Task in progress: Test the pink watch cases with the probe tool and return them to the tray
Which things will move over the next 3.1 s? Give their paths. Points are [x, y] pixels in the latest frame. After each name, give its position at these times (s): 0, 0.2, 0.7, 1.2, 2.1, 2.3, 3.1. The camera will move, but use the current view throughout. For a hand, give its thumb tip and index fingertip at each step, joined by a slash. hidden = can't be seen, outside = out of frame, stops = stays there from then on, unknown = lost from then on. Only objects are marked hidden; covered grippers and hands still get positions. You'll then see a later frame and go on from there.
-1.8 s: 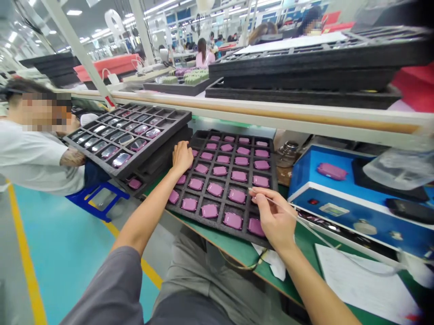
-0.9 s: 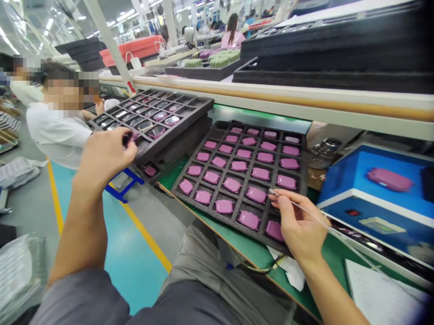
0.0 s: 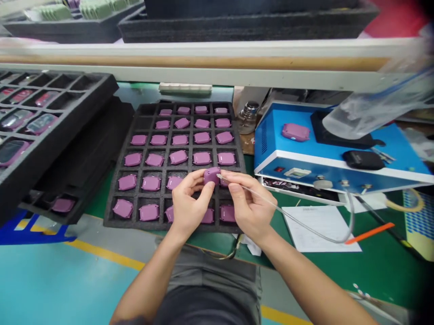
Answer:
pink watch case: [212, 176] [213, 176] [213, 177] [211, 173] [213, 167] stops
probe tool with clear tube: [232, 181] [231, 181] [230, 181] [231, 177] [235, 172] stops
left hand: [214, 182]/[211, 172] [215, 183]/[213, 172] [215, 183]/[213, 173] [216, 181]/[211, 170] [217, 174]/[206, 162] [216, 175]/[207, 163] [217, 177]/[208, 165]
right hand: [231, 185]/[225, 180] [232, 184]/[224, 180] [231, 183]/[223, 180] [231, 180]/[223, 177] [231, 170]/[222, 171] stops

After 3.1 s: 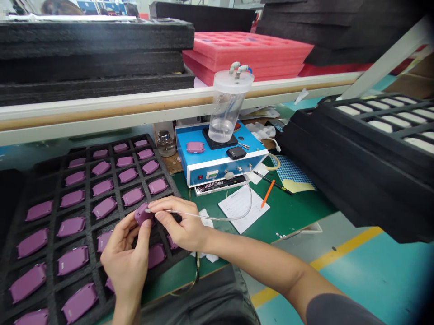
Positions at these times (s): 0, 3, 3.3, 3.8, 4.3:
pink watch case: [143, 214] hidden [47, 198] stops
probe tool with clear tube: [161, 211] [160, 237] [162, 224] [158, 223] [158, 224]
left hand: [150, 220]/[139, 212] outside [147, 230]/[139, 214] [150, 229]/[143, 217] [150, 230]/[145, 217]
right hand: [156, 213]/[148, 215] [160, 240]/[161, 232] [162, 225]/[154, 227] [160, 226]/[150, 228] [160, 226]/[149, 227]

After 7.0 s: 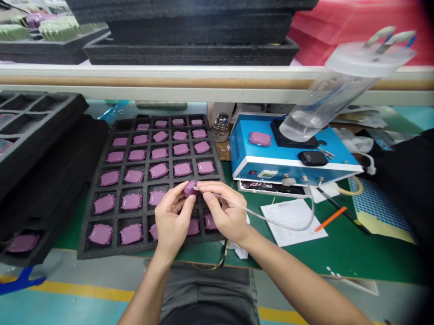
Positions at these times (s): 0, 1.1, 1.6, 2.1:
pink watch case: [191, 189] [171, 173] [118, 126] [108, 131]
probe tool with clear tube: [207, 191] [210, 201] [175, 241] [175, 241]
left hand: [196, 195]/[190, 182] [168, 173]/[169, 158] [128, 124]/[126, 119] [97, 194]/[108, 198]

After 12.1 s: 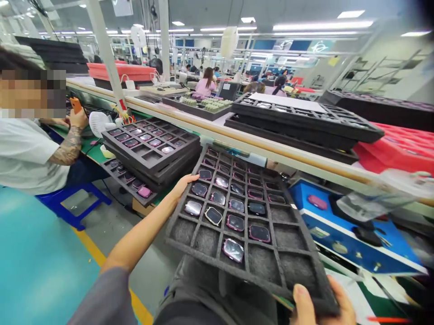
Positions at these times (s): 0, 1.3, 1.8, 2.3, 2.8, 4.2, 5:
probe tool with clear tube: hidden [296, 267] [309, 271] [273, 251] [281, 233] [302, 205] [294, 208]
black foam tray of glass-faced watches: [241, 217] [236, 181] stops
white-rimmed watch case: [213, 216] [216, 187] [219, 184] [217, 185] hidden [219, 186] [219, 186]
left hand: [202, 177]/[207, 177] [213, 189]/[218, 191] [217, 185]/[221, 184] [219, 188]/[221, 186] [254, 187]/[254, 184] [239, 172]/[241, 169] [243, 176]/[244, 169]
right hand: [291, 274]/[320, 273] [300, 261]/[318, 269] [325, 262]/[319, 277] [294, 262]/[281, 260] [297, 237]/[280, 235] [299, 205]/[293, 200] [294, 205]/[283, 201]

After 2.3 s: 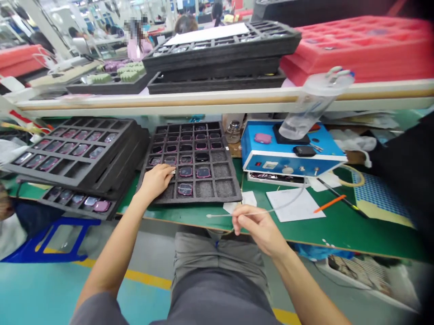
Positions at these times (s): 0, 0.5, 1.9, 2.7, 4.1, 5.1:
probe tool with clear tube: [224, 216] [221, 198] [245, 157] [239, 162] [353, 168] [371, 169]
white-rimmed watch case: [171, 172] hidden [171, 172] [171, 172] hidden [275, 177]
left hand: [173, 174]/[177, 170] [205, 157]/[207, 153] [190, 147]/[192, 143] [194, 150]/[194, 142] [185, 175]/[187, 171] [279, 193]/[281, 189]
right hand: [239, 218]/[233, 219] [233, 197]/[225, 199] [242, 159]/[237, 156] [237, 161]/[230, 160] [357, 161]/[352, 159] [392, 165]/[359, 165]

